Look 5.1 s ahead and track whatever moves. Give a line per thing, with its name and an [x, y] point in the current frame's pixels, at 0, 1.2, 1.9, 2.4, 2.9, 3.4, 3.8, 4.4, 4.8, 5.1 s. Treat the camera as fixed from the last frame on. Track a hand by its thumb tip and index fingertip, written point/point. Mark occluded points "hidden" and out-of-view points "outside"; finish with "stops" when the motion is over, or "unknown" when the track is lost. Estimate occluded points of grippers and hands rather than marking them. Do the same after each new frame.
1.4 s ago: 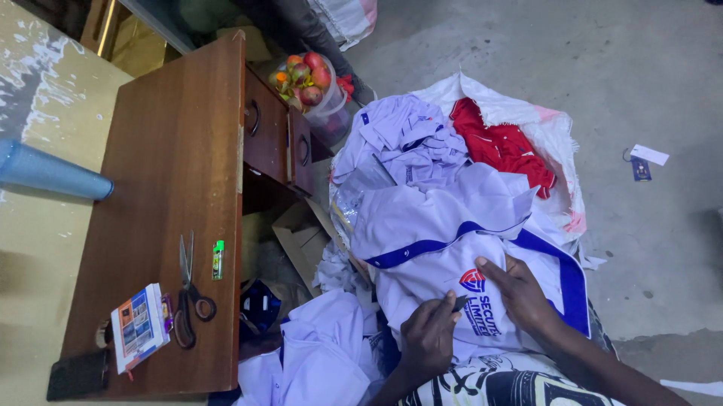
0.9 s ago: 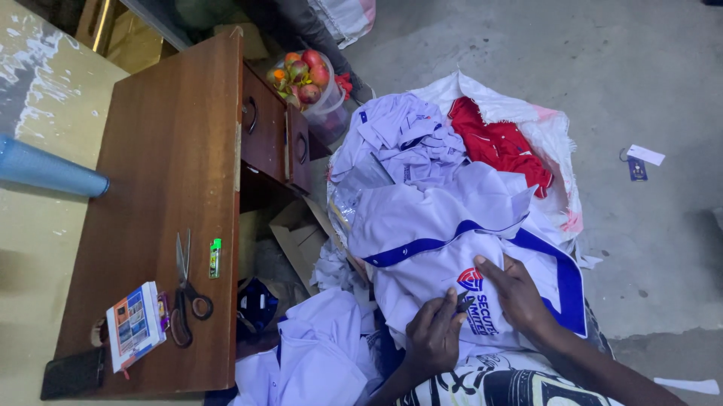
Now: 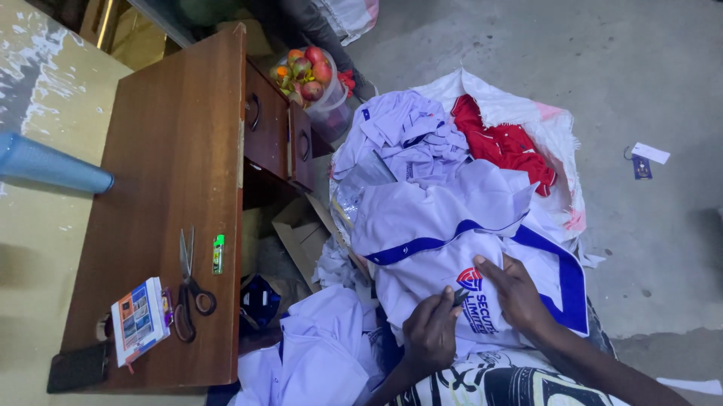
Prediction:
small dark thread snips: [458, 300] [471, 304] [471, 305] [464, 295] [447, 293] [460, 295] [452, 294] [456, 297] [452, 307] [456, 305]
left hand: [457, 307]/[449, 288] [475, 313]/[465, 287] [474, 314]/[464, 292] [464, 304]/[460, 285] [455, 300]/[458, 283] [458, 301]/[457, 283] [453, 300]/[456, 285] [460, 303]/[451, 281] [458, 311]/[446, 288] [459, 310]/[450, 288]
right hand: [476, 259]/[471, 271] [486, 252]/[503, 279] [485, 252]/[510, 277] [481, 255]/[495, 277] [477, 257]/[492, 279] [474, 260]/[503, 282] [475, 260]/[494, 283] [475, 263]/[501, 286] [488, 279]/[517, 307] [482, 274]/[517, 294]

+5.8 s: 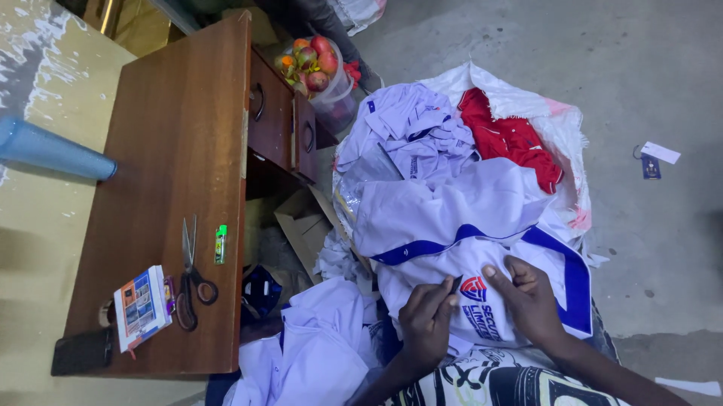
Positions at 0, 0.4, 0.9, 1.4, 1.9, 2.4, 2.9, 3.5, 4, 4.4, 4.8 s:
small dark thread snips: [454, 289] [454, 303] [455, 298] [469, 302] [453, 299] [453, 298] [453, 298] [453, 299] [453, 296] [453, 296] [461, 302]
left hand: [452, 298]/[449, 279] [460, 307]/[453, 285] [458, 305]/[453, 282] [470, 310]/[466, 288] [449, 303]/[455, 282] [448, 301]/[455, 283] [450, 300]/[450, 283] [445, 302]/[454, 285] [450, 303]/[453, 286] [450, 301]/[454, 288] [461, 310]/[460, 289]
right hand: [486, 269]/[516, 291] [490, 265]/[498, 283] [490, 264]/[505, 283] [488, 273]/[494, 292] [479, 271]/[486, 298] [478, 272]/[487, 299] [477, 274]/[472, 291] [478, 271]/[488, 301] [477, 273]/[485, 302] [474, 275]/[484, 302] [481, 267]/[488, 297]

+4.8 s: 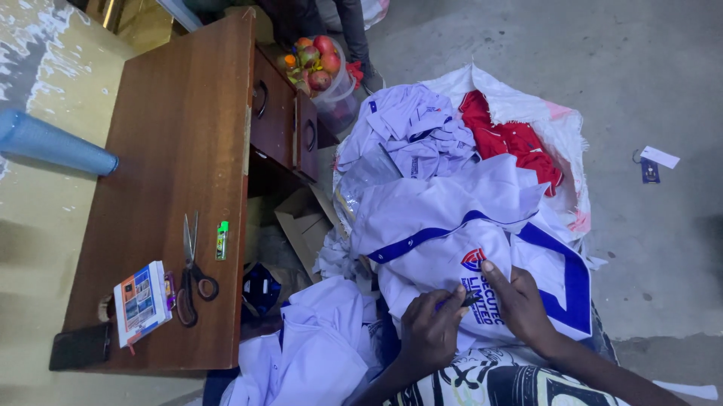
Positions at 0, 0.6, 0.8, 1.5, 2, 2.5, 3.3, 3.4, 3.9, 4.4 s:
small dark thread snips: [463, 300] [466, 301] [466, 300] [464, 296] [474, 300] [455, 297] [442, 292] [449, 296] [468, 299] [470, 296]
left hand: [463, 307]/[462, 287] [463, 307]/[462, 286] [465, 307]/[464, 286] [461, 301]/[463, 286] [470, 309]/[467, 287] [448, 308]/[443, 283] [460, 295]/[451, 265] [470, 303]/[445, 260] [468, 309]/[463, 278] [469, 306]/[463, 277]
right hand: [483, 265]/[489, 295] [481, 267]/[494, 297] [481, 267]/[494, 297] [478, 268]/[500, 298] [485, 262]/[495, 298] [487, 262]/[487, 295] [492, 262]/[471, 268] [489, 263]/[471, 270] [484, 264]/[477, 285] [481, 264]/[478, 287]

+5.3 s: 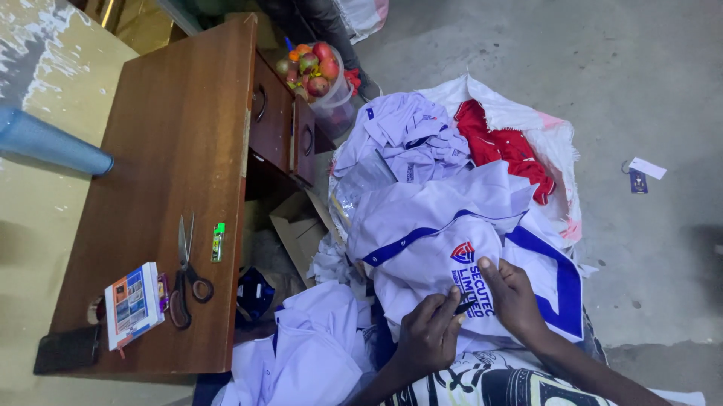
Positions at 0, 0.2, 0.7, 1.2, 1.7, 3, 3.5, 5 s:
left hand: [460, 316]/[456, 289] [461, 316]/[457, 288] [464, 314]/[460, 291] [457, 308]/[455, 289] stops
right hand: [481, 262]/[471, 285] [479, 263]/[470, 287] [472, 271]/[466, 278] [467, 274]/[470, 288] [468, 273]/[462, 279] [473, 273]/[465, 268] stops

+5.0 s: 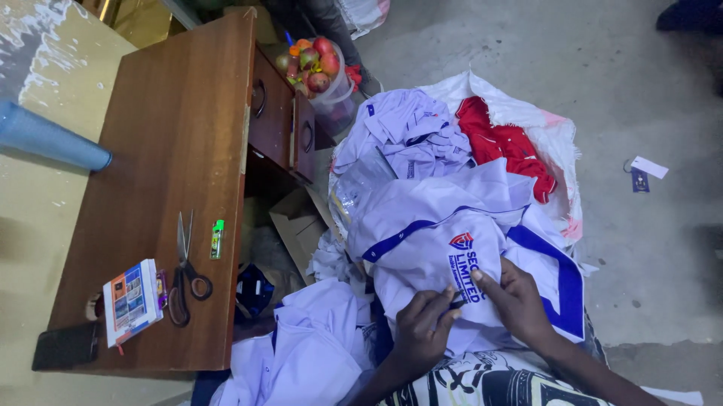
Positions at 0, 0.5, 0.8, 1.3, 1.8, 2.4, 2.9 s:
right hand: [475, 274]/[469, 270] [475, 271]/[469, 267] [475, 272]/[470, 271] [475, 273]/[471, 275] [473, 275]/[471, 278] [476, 273]/[470, 270] [476, 275]/[474, 288]

